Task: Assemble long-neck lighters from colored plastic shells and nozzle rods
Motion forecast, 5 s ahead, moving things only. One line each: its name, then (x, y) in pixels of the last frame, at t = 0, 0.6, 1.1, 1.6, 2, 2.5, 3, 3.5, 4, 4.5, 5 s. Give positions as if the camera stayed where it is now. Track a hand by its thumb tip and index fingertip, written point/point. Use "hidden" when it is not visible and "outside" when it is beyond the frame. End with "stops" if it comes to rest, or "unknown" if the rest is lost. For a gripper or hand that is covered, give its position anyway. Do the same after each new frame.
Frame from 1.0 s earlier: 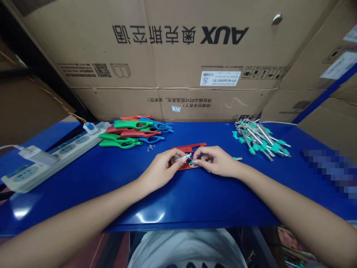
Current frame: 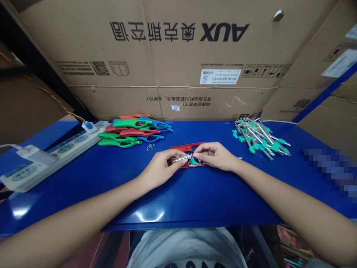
right hand: (193, 156)/(194, 157) (193, 157)/(194, 158) (192, 156)/(195, 158) (192, 157)/(195, 159) (190, 155)/(195, 158) (193, 152)/(195, 156) (192, 154)/(195, 156) (191, 155)/(195, 157) (192, 154)/(195, 156) (191, 155)/(196, 157) (194, 147)/(195, 151)

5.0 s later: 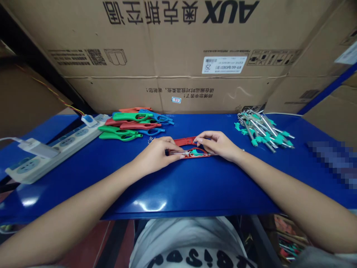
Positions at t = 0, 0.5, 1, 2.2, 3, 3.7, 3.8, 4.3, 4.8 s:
left hand: (184, 156)/(187, 151) (182, 162)/(184, 155) (183, 158)/(187, 156) (182, 151)/(182, 150) (186, 160)/(194, 160) (186, 161)/(197, 160) stops
right hand: (195, 140)/(196, 144) (195, 141)/(196, 144) (195, 146)/(194, 149) (203, 143)/(197, 142) (205, 159)/(204, 157) (206, 155)/(203, 155) (207, 155)/(203, 156) (205, 154)/(205, 156) (208, 142)/(201, 141)

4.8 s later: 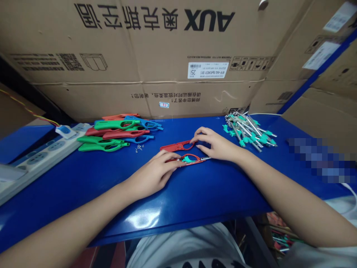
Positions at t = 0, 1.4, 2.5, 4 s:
red lighter shell with metal nozzle rod: (185, 161) (183, 165) (181, 160) (172, 167)
red lighter cover half: (178, 147) (182, 162) (181, 157) (171, 164)
left hand: (176, 168)/(189, 165) (176, 169)/(180, 161) (173, 164)/(177, 156) (177, 154)/(179, 170)
right hand: (198, 146)/(191, 146) (192, 167)/(188, 158) (192, 161)/(188, 157) (189, 161)/(179, 155)

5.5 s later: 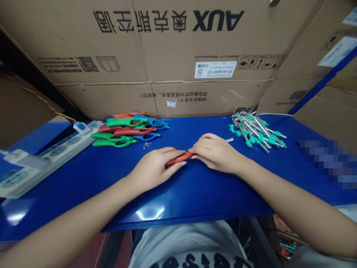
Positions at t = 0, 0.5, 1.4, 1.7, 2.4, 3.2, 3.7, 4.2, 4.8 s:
red lighter shell with metal nozzle rod: (178, 159) (175, 153) (178, 156) (182, 156) (187, 156) (191, 162) stops
red lighter cover half: (178, 157) (175, 151) (178, 155) (182, 155) (187, 155) (191, 160) stops
teal nozzle collar: hidden (209, 138) (198, 149) (201, 151) (209, 148) (215, 155) stops
black and yellow screwdriver: hidden hidden hidden outside outside outside hidden hidden (215, 127)
left hand: (186, 164)/(190, 153) (178, 156)/(184, 149) (182, 159)/(184, 148) (179, 160)/(182, 150) (182, 160)/(183, 146) (180, 161)/(180, 153) (182, 160)/(181, 154) (184, 161)/(183, 153) (184, 166)/(185, 153)
right hand: (193, 155)/(190, 153) (207, 142)/(206, 139) (196, 151)/(195, 148) (196, 153)/(197, 151) (200, 150)/(202, 150) (246, 128)/(250, 130) unknown

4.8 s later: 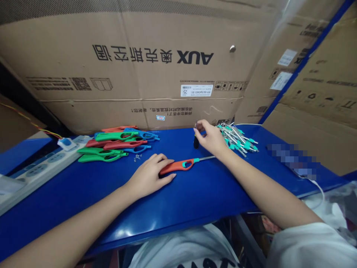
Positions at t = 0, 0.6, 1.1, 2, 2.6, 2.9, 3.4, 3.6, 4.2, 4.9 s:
black and yellow screwdriver: (197, 138) (189, 139) (162, 140) (161, 141) (181, 142) (183, 141) (183, 144) stops
small silver screw: hidden hidden hidden (163, 151) (169, 161) (170, 160) (171, 165) stops
left hand: (175, 174)/(175, 163) (170, 176)/(178, 162) (173, 180)/(183, 169) (177, 181)/(185, 171) (174, 163)/(172, 160) (173, 164)/(172, 164) (175, 168)/(174, 168) stops
right hand: (195, 129)/(195, 129) (191, 139)/(186, 136) (165, 139)/(169, 133) (184, 122)/(188, 123) (192, 126)/(194, 130) (193, 125)/(194, 130) (191, 128)/(192, 130) stops

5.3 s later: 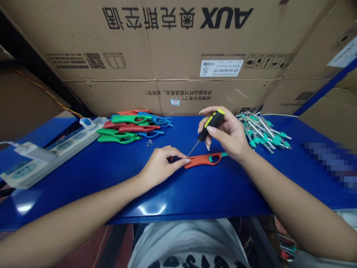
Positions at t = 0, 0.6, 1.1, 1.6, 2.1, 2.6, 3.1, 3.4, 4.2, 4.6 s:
black and yellow screwdriver: (205, 132) (199, 135) (205, 129) (200, 132) (196, 134) (194, 137) stops
left hand: (190, 160)/(189, 161) (193, 167)/(193, 167) (193, 165)/(194, 159) (194, 170)/(196, 156) (189, 169)/(195, 159) (189, 169)/(192, 163) stops
right hand: (207, 128)/(204, 113) (197, 142)/(197, 109) (203, 131)/(211, 97) (196, 137)/(203, 104) (192, 140)/(196, 110) (189, 145)/(192, 115) (188, 150)/(189, 115) (186, 151)/(188, 115) (190, 140)/(186, 114) (197, 130)/(186, 115)

